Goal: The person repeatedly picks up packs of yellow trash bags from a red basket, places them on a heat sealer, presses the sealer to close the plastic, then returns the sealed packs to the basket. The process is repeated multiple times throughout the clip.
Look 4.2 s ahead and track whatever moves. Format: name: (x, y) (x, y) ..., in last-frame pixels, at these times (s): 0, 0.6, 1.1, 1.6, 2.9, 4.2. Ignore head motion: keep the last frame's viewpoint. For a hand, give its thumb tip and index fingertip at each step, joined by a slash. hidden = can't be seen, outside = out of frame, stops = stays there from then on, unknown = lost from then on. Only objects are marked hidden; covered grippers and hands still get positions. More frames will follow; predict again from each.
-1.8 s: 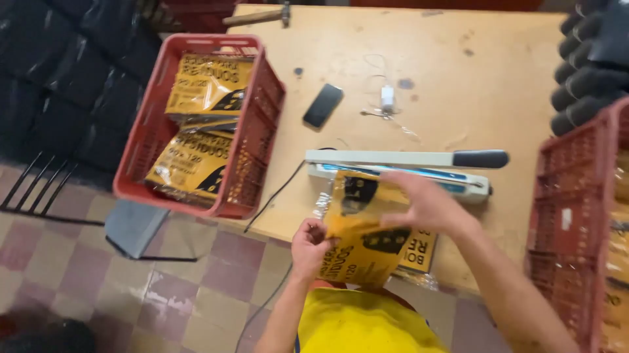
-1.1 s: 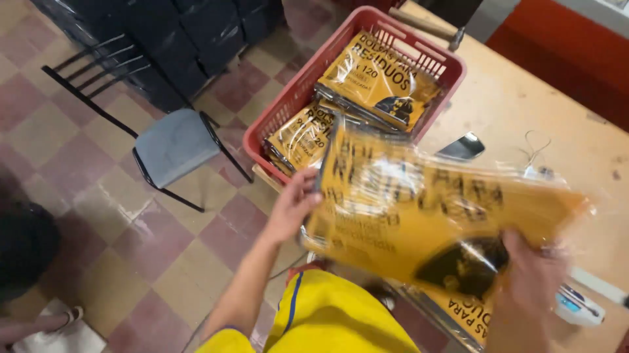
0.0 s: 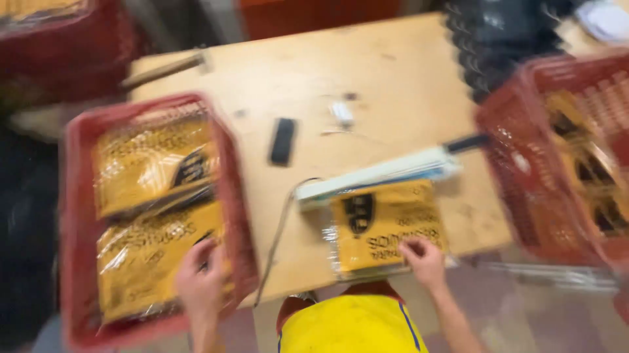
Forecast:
yellow trash bag pack: hidden (567, 177) (622, 121) (565, 225) (399, 243) (388, 239)
left hand: (218, 250)/(215, 242) (370, 249)/(365, 246) (417, 241)/(414, 234) (554, 239)/(533, 203) (356, 210)/(363, 208) (340, 207)/(339, 209)
right hand: (401, 247)/(403, 244) (554, 148)/(540, 163) (612, 121)/(621, 129) (622, 260)/(613, 204) (425, 191)/(430, 187) (412, 191)/(412, 193)

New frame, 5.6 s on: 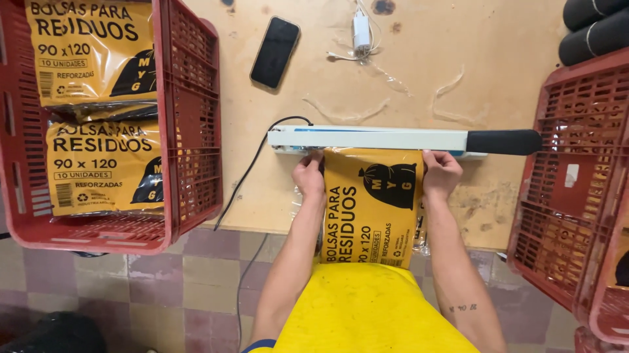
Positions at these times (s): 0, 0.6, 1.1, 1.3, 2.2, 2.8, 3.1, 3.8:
yellow trash bag pack: (371, 208) (369, 208) (372, 207) (373, 203) (369, 208) (370, 214) (361, 235) (274, 226)
white heat sealer with black-handled lever: (393, 141) (393, 141) (382, 142) (380, 135) (383, 139) (376, 135) stops
left hand: (323, 152)/(321, 153) (318, 154)/(320, 156) (320, 156)/(321, 159) (319, 155)/(321, 155) (320, 154)/(321, 154) (331, 165)/(331, 168) (328, 211)/(327, 215) (21, 290)/(30, 234)
right hand: (426, 151)/(427, 154) (496, 92)/(509, 84) (466, 106)/(480, 106) (464, 104)/(473, 106) (463, 103)/(471, 109) (516, 105)/(535, 101) (390, 210)/(392, 185) (332, 216)/(325, 192)

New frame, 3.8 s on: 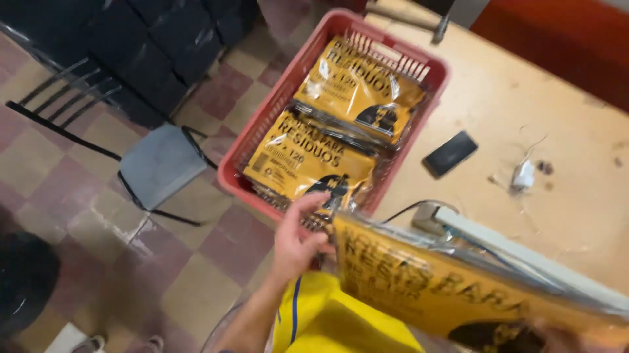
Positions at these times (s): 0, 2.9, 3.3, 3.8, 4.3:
yellow trash bag pack: (462, 294) (320, 154) stops
left hand: (329, 238)/(322, 196) (493, 327)/(487, 316) outside outside outside/(442, 346)
right hand: (518, 314)/(509, 289) outside outside outside outside

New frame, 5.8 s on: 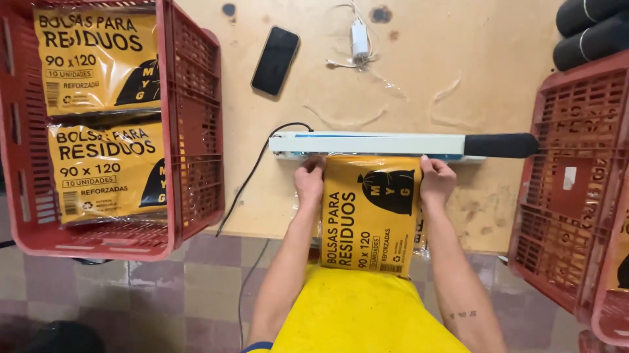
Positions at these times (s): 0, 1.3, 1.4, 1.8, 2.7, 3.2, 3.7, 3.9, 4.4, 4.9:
yellow trash bag pack: (371, 214) (368, 216) (366, 216) (368, 216) (368, 214) (366, 216) (372, 221) (371, 240) (307, 267) (286, 250)
white heat sealer with black-handled lever: (393, 145) (393, 145) (393, 145) (380, 146) (376, 148) (375, 145) (385, 140) stops
left hand: (330, 164)/(328, 162) (320, 168)/(318, 165) (318, 168)/(318, 164) (323, 165)/(318, 168) (327, 170)/(323, 171) (343, 177)/(333, 173) (349, 196)/(342, 190) (353, 228)/(346, 222) (287, 269)/(275, 262) (263, 250)/(256, 240)
right hand: (424, 160)/(421, 164) (461, 159)/(472, 163) (499, 124)/(518, 120) (460, 122)/(477, 114) (457, 122)/(462, 119) (457, 120)/(460, 118) (507, 130)/(536, 103) (432, 200)/(445, 177) (321, 245)/(321, 242) (362, 224)/(365, 222)

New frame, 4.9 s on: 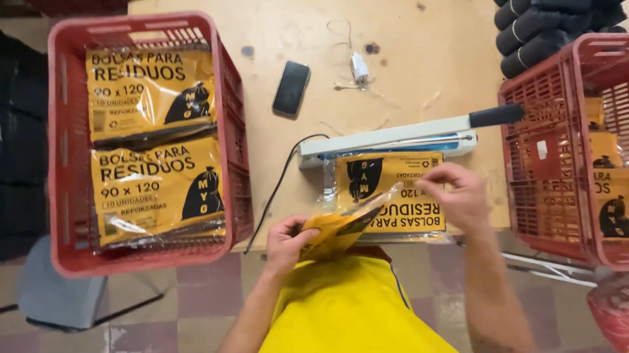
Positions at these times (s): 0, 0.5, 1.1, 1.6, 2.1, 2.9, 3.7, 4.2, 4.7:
yellow trash bag pack: (344, 227) (390, 216) (414, 211) (405, 216) (345, 233) (165, 175) (144, 180) stops
yellow trash bag pack: (611, 204) (611, 204) (611, 204) (611, 204) (611, 204) (611, 204) (611, 204) (611, 204) (584, 211)
left hand: (322, 230)/(315, 221) (371, 213)/(364, 205) (397, 205)/(388, 199) (387, 211)/(378, 206) (321, 240)/(313, 227) (99, 220)/(85, 205) (156, 214)/(121, 200) (340, 200)/(333, 187) unknown
right hand: (416, 184)/(418, 181) (415, 187)/(408, 178) (436, 173)/(434, 172) (431, 184)/(429, 181) (375, 222)/(361, 213) (190, 168)/(199, 155) (379, 188)/(381, 187) (595, 182)/(588, 165) (612, 194)/(602, 196)

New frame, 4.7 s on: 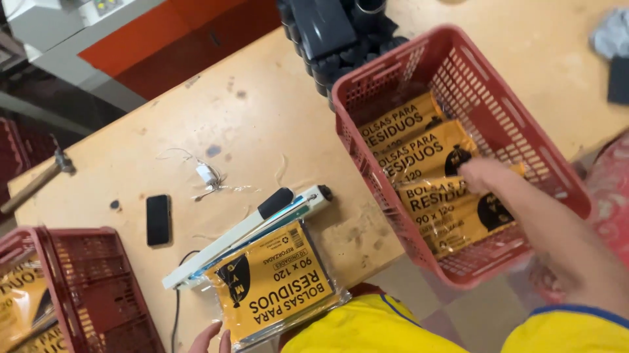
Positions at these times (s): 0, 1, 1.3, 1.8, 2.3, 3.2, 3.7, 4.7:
yellow trash bag pack: (462, 209) outside outside (259, 326) (266, 297) (280, 296) (278, 296) (269, 297)
right hand: (476, 183)/(473, 185) (349, 319)/(344, 316) outside/(281, 323) (313, 238)/(308, 239) (283, 250)/(289, 246) (296, 222)/(297, 225) (295, 226)/(295, 230) (284, 169)/(292, 157)

